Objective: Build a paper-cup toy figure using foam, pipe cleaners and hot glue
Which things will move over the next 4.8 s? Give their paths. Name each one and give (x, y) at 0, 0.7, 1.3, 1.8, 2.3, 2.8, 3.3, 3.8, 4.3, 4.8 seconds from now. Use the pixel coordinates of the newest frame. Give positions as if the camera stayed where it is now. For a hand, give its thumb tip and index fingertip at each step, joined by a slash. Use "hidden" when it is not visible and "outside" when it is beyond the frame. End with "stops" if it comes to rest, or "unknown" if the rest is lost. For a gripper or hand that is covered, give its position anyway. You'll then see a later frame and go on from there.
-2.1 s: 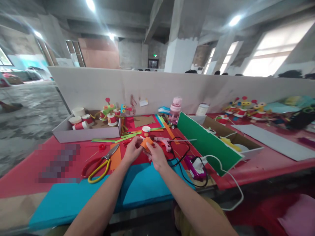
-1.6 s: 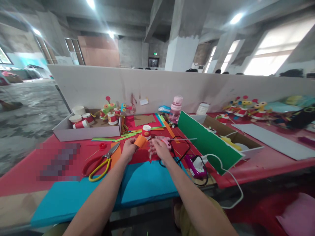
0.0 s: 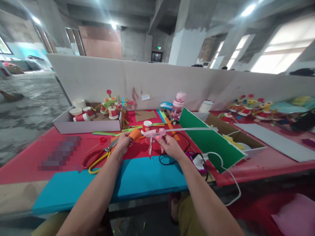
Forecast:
pink hot glue gun: (156, 134) (155, 134) (155, 134) (155, 134) (155, 134) (154, 135) (154, 135) (152, 137) stops

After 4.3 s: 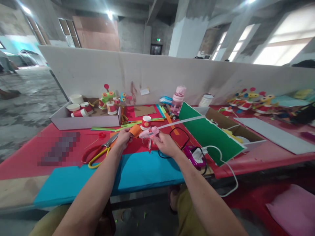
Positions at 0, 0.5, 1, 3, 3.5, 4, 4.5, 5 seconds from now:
orange foam roll: (135, 130) (135, 130) (136, 131) (135, 131) (138, 136) (143, 140) (151, 130) (150, 134)
pink hot glue gun: (150, 133) (150, 133) (153, 131) hidden (165, 128) stops
left hand: (136, 133)/(134, 132) (136, 133)/(135, 132) (136, 132)/(136, 132) (136, 133)/(133, 133) (140, 135)/(138, 137) (145, 139)/(140, 141) (141, 131)/(141, 130) (138, 128)/(138, 126)

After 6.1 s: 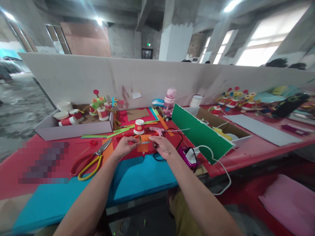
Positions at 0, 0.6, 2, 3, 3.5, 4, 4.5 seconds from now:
orange foam roll: (144, 142) (145, 142) (146, 137) (144, 137) stops
right hand: (149, 138)/(152, 140) (149, 136)/(150, 136) (149, 135)/(149, 136) (147, 136)/(145, 136) (144, 139)/(143, 139) (143, 137)/(143, 136) (144, 137)/(143, 136)

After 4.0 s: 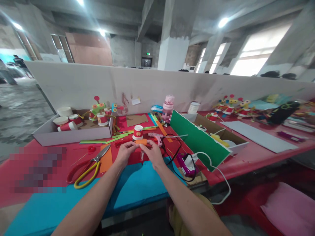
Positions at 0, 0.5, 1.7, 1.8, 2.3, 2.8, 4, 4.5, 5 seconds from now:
right hand: (142, 143)/(142, 142) (143, 143)/(141, 142) (143, 145)/(144, 143) (142, 145)/(143, 145) (142, 144)/(144, 145) (142, 146)/(143, 148) (143, 147)/(143, 148) (143, 143)/(143, 145) unknown

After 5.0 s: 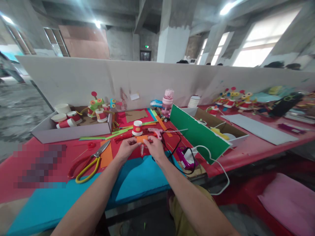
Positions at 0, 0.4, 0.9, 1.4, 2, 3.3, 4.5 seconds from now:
orange foam roll: (142, 139) (129, 133) (141, 136) (135, 132) (143, 130) (143, 133) (142, 133)
scissors with red and yellow handles: (90, 163) (90, 163) (90, 162) (107, 153) (124, 144) (123, 147) (123, 150)
left hand: (143, 143)/(140, 144) (128, 137)/(127, 137) (98, 158)/(96, 155) unknown

